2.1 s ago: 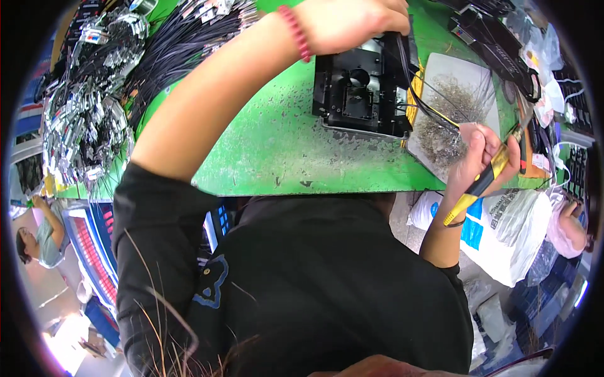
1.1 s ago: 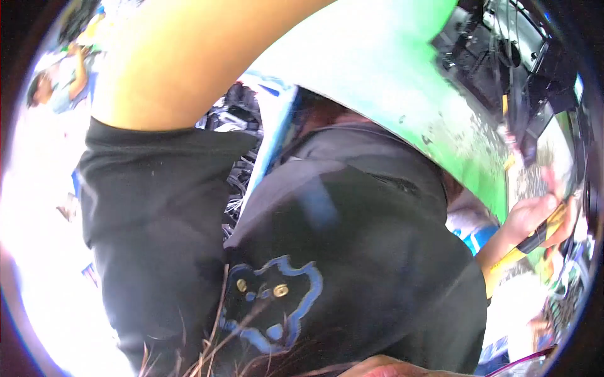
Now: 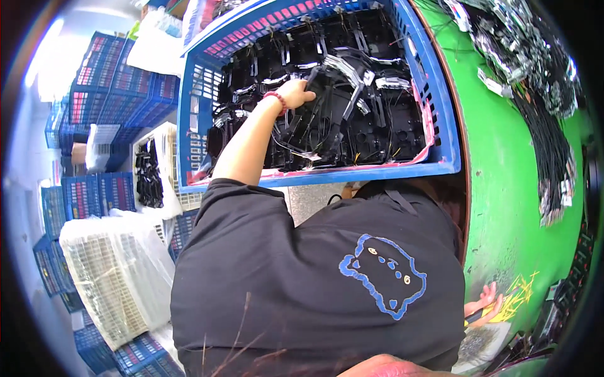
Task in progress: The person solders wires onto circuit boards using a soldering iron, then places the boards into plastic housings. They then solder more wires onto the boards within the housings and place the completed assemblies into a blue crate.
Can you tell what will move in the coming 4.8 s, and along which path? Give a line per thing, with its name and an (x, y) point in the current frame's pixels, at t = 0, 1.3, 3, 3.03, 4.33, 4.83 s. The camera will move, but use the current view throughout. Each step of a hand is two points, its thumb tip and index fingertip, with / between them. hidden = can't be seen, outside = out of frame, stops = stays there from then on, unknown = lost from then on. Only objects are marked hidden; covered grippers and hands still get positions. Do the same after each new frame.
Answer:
black plastic housing with wires: (326, 113) (204, 65) (212, 67) (212, 67) hidden hidden
yellow and black soldering iron: (481, 312) (491, 311) hidden hidden (485, 305) (489, 294)
blue plastic crate of housings: (316, 99) (316, 99) (316, 99) (316, 99) (316, 99) (326, 77)
left hand: (314, 97)/(307, 93) (195, 76)/(190, 77) (214, 75)/(193, 73) (215, 75)/(198, 71) (347, 19)/(345, 9) (407, 188)/(404, 182)

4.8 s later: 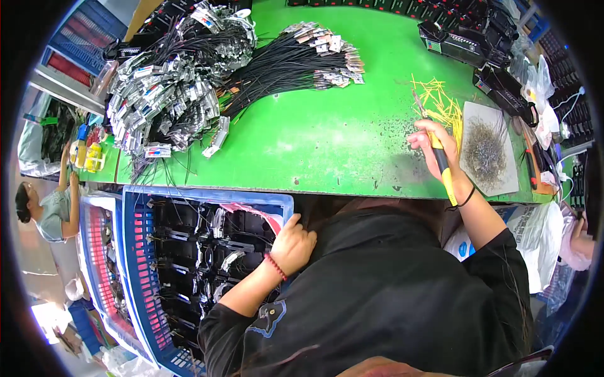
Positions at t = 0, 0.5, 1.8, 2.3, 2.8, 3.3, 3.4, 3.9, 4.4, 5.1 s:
yellow and black soldering iron: (438, 151) (422, 133) (434, 143) (429, 136) (427, 142) (414, 136) (414, 138) (416, 137) (433, 134) (428, 136)
blue plastic crate of housings: (210, 264) (217, 275) (226, 269) (218, 270) (217, 259) stops
left hand: (314, 240)/(309, 242) (293, 309)/(298, 291) (303, 309)/(311, 290) (313, 319)/(310, 303) (297, 324)/(299, 318) (267, 313)/(264, 312) (263, 319)/(261, 317) (279, 312)/(279, 309) (321, 311)/(317, 304) (323, 308)/(323, 299)
right hand: (420, 135)/(416, 125) (402, 122)/(398, 111) (420, 128)/(417, 116) (414, 129)/(410, 116) (410, 127)/(408, 114) (396, 122)/(397, 111) (396, 123)/(397, 112) (399, 125)/(399, 113) (413, 122)/(413, 110) (414, 127)/(411, 114)

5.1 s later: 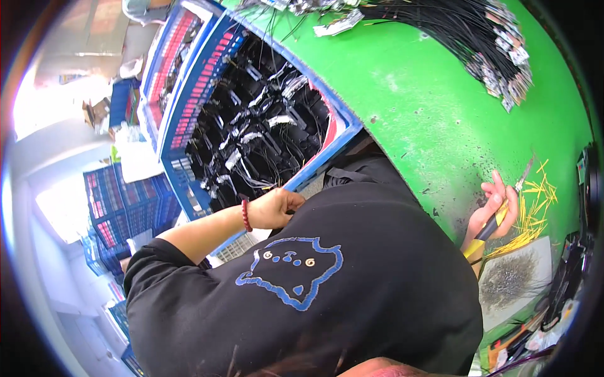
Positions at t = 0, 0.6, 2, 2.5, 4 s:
yellow and black soldering iron: (498, 217) (492, 213) (509, 255) (501, 257) (474, 339)
small square circuit board with black cable: hidden hidden hidden (521, 50) (493, 201)
left hand: (298, 226)/(306, 219) (291, 213)/(293, 209) (496, 41)/(494, 35) (506, 52)/(511, 54) (513, 194)/(517, 192)
right hand: (499, 196)/(510, 185) (491, 189)/(500, 180) (512, 238)/(520, 230) (504, 236)/(514, 230) (480, 342)/(489, 328)

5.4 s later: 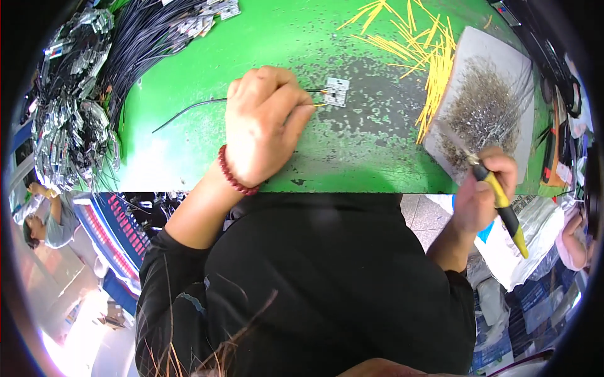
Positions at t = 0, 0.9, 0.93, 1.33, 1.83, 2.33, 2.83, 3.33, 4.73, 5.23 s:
yellow and black soldering iron: (491, 187) (409, 158) (409, 158) (437, 169) (491, 188) (509, 212) (499, 215) (447, 191) (381, 132) (397, 124)
short yellow wire: (316, 105) (325, 99) (324, 99) (326, 99) (318, 100) (311, 101) (303, 102) stops
short yellow wire: hidden hidden hidden hidden hidden (387, 48) (315, 61) (320, 90) (322, 89) hidden
left hand: (303, 106)/(303, 104) (314, 101)/(312, 101) (314, 101)/(312, 100) (314, 98)/(312, 100) (394, 63)/(392, 57) (357, 46)/(363, 46) (296, 59)/(298, 56) (309, 104)/(307, 101) (310, 104)/(306, 102) (227, 83)/(223, 77)
right hand: (483, 185)/(489, 162) (381, 150)/(400, 128) (381, 150)/(399, 128) (415, 164)/(435, 139) (486, 180)/(495, 165) (506, 203)/(512, 191) (495, 203)/(501, 196) (432, 187)/(445, 164) (357, 109)/(349, 85) (370, 93)/(371, 68)

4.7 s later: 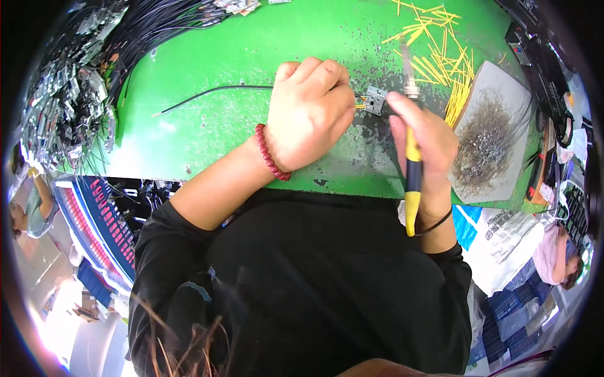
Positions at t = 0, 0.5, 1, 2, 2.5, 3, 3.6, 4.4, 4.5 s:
yellow and black soldering iron: (412, 146) (423, 140) (427, 136) (548, 228) (484, 157) (405, 110) (428, 120) (441, 134) (444, 134)
long silver circuit board with black wires: hidden hidden (114, 15) (450, 20) hidden (168, 47) (175, 58) stops
left hand: (344, 108)/(344, 106) (267, 71)/(265, 63) (108, 37)/(109, 38) unknown
right hand: (391, 121)/(393, 99) (404, 109)/(407, 86) (410, 108)/(413, 92) (495, 167)/(562, 188) (465, 105)/(481, 102) (383, 82)/(383, 63) (392, 101)/(404, 75) (397, 110)/(423, 85) (399, 111)/(425, 88)

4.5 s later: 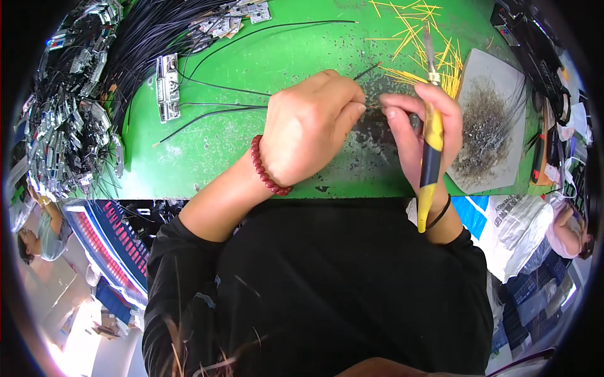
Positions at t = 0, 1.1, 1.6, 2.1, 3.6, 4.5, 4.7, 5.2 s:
yellow and black soldering iron: (432, 130) (518, 208) (506, 199) (507, 196) (439, 155) (439, 151) (438, 149) (456, 127)
long silver circuit board with black wires: (168, 88) (195, 76) (205, 77) (181, 82) (170, 84) stops
left hand: (355, 106)/(355, 102) (336, 93)/(340, 91) (332, 94)/(333, 92) (341, 97)/(339, 93) (342, 97)/(345, 91) (343, 93)/(342, 90) (343, 92)/(341, 89) (342, 96)/(347, 87)
right hand: (386, 112)/(408, 87) (516, 186)/(519, 177) (504, 181)/(505, 176) (505, 185)/(503, 177) (417, 139)/(424, 126) (422, 139)/(432, 126) (420, 138)/(429, 125) (421, 93)/(429, 71)

